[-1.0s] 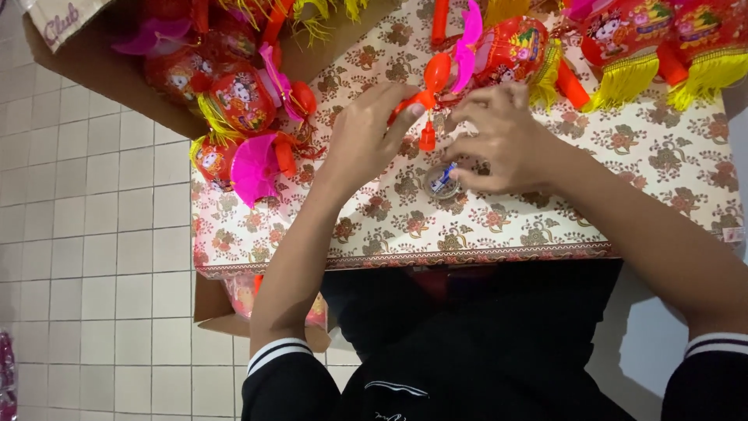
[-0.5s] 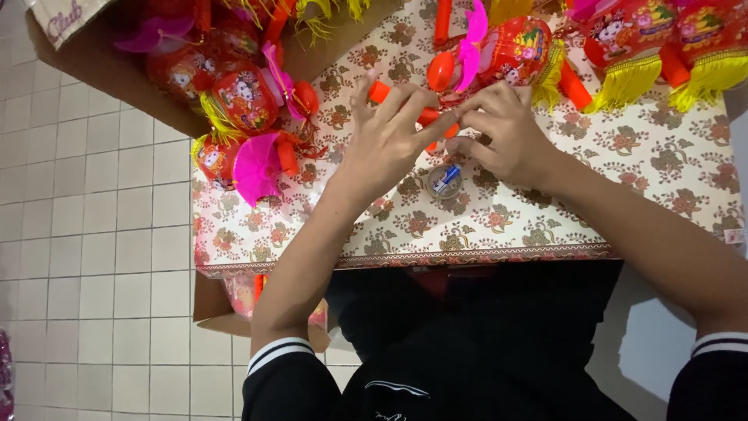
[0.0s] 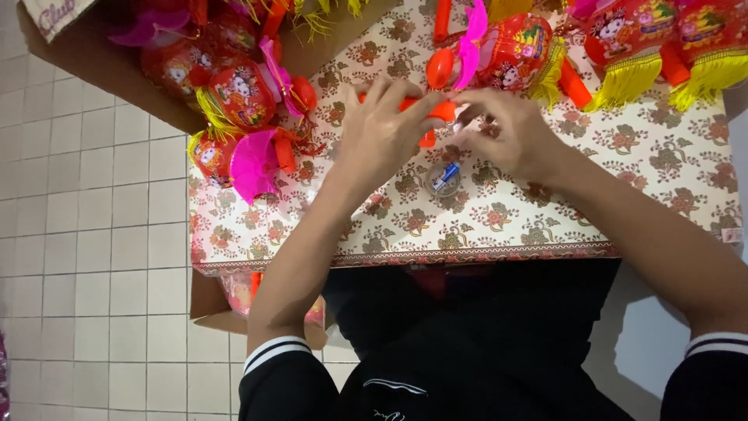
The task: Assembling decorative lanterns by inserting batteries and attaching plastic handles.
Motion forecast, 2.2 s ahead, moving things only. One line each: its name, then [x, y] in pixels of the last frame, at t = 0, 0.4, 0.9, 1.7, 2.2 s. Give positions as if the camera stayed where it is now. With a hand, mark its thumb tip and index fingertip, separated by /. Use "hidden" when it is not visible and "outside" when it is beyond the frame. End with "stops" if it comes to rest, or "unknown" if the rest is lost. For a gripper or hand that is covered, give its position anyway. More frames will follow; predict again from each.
red plastic tube handle: [409, 106] [407, 103] [391, 96] [378, 102] [381, 123]
blue and white battery: hidden [426, 151] [430, 148] [442, 172] [442, 172]
left hand: [437, 120]/[442, 94] [440, 108]/[435, 90] [421, 99]/[414, 78] [401, 92]/[399, 102] [410, 128]/[412, 113]
right hand: [452, 136]/[450, 99] [450, 135]/[472, 113] [450, 154]/[447, 139] [466, 177]/[457, 158] [447, 140]/[437, 128]

